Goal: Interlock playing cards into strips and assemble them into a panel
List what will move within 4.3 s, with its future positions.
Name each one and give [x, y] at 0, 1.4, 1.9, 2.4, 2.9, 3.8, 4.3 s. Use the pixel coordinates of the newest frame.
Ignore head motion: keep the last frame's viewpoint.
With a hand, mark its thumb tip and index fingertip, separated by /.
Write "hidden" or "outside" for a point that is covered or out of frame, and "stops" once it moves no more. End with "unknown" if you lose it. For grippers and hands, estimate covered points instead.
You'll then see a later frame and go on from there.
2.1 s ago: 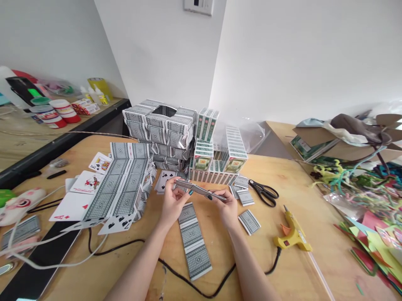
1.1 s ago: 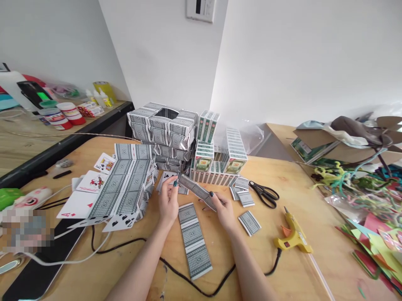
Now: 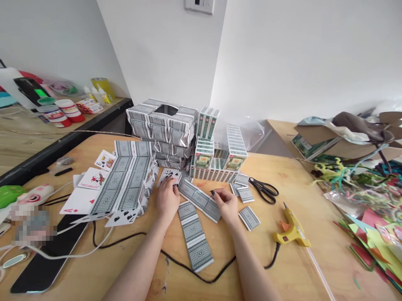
long strip of interlocked cards: [200, 200] [210, 224] stops
left hand: [176, 188]/[179, 181] [182, 187]/[183, 181] [192, 190]/[188, 178] [191, 190]/[185, 176] [192, 190]/[185, 176] [192, 191]/[186, 176] [192, 194]/[189, 177]
right hand: [213, 192]/[213, 196] [209, 192]/[208, 183] [213, 190]/[216, 184] [218, 191]/[214, 189] [216, 189]/[219, 181] [214, 191]/[212, 184] [214, 192]/[212, 186]

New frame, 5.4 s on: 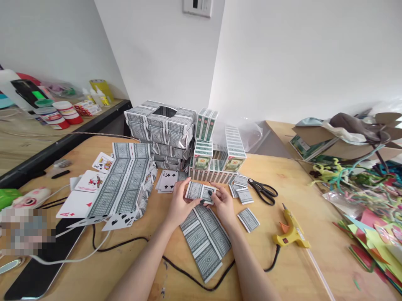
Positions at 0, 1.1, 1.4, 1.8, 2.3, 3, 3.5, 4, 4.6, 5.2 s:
folded card square: [193, 191] [190, 187] [188, 186] [188, 185] [190, 186] [191, 189] [189, 192] stops
flat playing card: [205, 193] [200, 188] [198, 186] [198, 185] [200, 186] [201, 191] [199, 194] stops
folded card square: [241, 180] [238, 184] [232, 186] [229, 189] [211, 196] [212, 196] [210, 200] stops
left hand: [198, 197]/[191, 179] [186, 188]/[186, 180] [185, 186]/[184, 179] [184, 186]/[183, 177] [186, 186]/[185, 177] [186, 189]/[188, 177] [185, 191]/[186, 180] stops
right hand: [211, 193]/[211, 185] [235, 194]/[249, 186] [227, 191]/[242, 182] [221, 191]/[234, 182] [207, 199]/[212, 184] [208, 200]/[211, 185] [205, 205]/[208, 189] [205, 205]/[208, 189] [206, 207]/[208, 193] [206, 208]/[207, 194]

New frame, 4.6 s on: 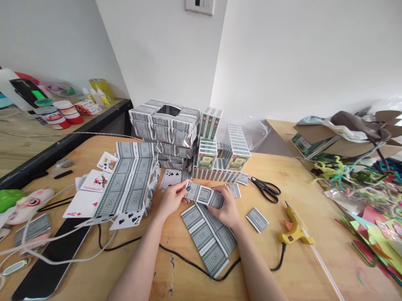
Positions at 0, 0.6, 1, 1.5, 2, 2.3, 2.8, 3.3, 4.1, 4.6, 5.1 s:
folded card square: [216, 200] [215, 200] [214, 200] [214, 198] [213, 199] [212, 199] [210, 201] [210, 200] [209, 202] [209, 194] [211, 197]
left hand: [188, 191]/[190, 179] [188, 191]/[190, 180] [192, 188]/[191, 187] [193, 190]/[190, 189] [194, 190]/[191, 190] [195, 191]/[193, 191] [195, 191]/[194, 191] [195, 191]/[194, 191] [197, 192]/[196, 192] [193, 185]/[193, 188] [194, 188]/[194, 191]
right hand: [211, 205]/[213, 192] [211, 207]/[211, 192] [208, 208]/[209, 192] [208, 207]/[210, 187] [207, 208]/[209, 189] [205, 209]/[207, 190] [204, 210]/[206, 190] [203, 210]/[206, 190] [204, 210]/[204, 192] [211, 198]/[219, 179] [208, 196]/[211, 193]

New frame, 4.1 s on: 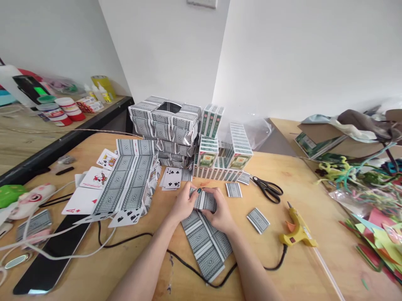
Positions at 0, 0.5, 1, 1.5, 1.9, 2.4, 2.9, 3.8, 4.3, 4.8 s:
folded card square: [209, 201] [209, 193] [212, 197] [211, 197] [211, 198] [212, 202] [212, 192] [210, 200] [211, 201] [211, 195]
left hand: [197, 191]/[196, 192] [194, 184]/[193, 187] [194, 187]/[194, 190] [197, 188]/[195, 189] [197, 188]/[195, 190] [205, 191]/[203, 192] [196, 191]/[197, 191] [194, 187]/[196, 187] [196, 187]/[195, 192] [192, 184]/[195, 180]
right hand: [204, 209]/[205, 191] [212, 198]/[220, 178] [208, 196]/[212, 192] [214, 191]/[209, 194] [213, 191]/[211, 196] [216, 191]/[212, 196] [218, 191]/[215, 184] [199, 210]/[204, 187] [201, 208]/[205, 190] [204, 203]/[208, 184]

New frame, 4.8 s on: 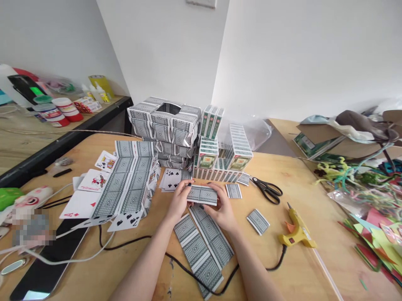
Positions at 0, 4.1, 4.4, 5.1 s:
folded card square: [234, 191] hidden hidden [213, 193]
left hand: [191, 186]/[194, 182] [198, 191]/[196, 195] stops

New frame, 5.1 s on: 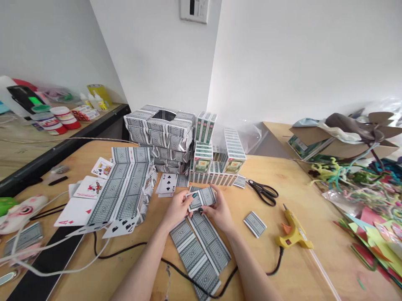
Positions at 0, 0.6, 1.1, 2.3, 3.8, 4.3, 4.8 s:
folded card square: [209, 196] [215, 191] [220, 190] [219, 187] [213, 191] [212, 192] [212, 198]
flat playing card: hidden [203, 192] [209, 189] [206, 184] [200, 190] [199, 192] [197, 196]
folded card square: [182, 181] [182, 181] [183, 185] [187, 187] [186, 189] [184, 192] [183, 194]
left hand: [196, 196]/[194, 202] [187, 192]/[186, 185] [188, 194]/[189, 187] [188, 194]/[183, 179] [187, 196]/[188, 179] [186, 198]/[188, 183] [185, 194]/[186, 187]
right hand: [202, 206]/[210, 185] [209, 198]/[221, 183] [215, 195]/[227, 183] [215, 192]/[227, 180] [215, 195]/[218, 182] [213, 196]/[217, 185] [210, 196]/[211, 197]

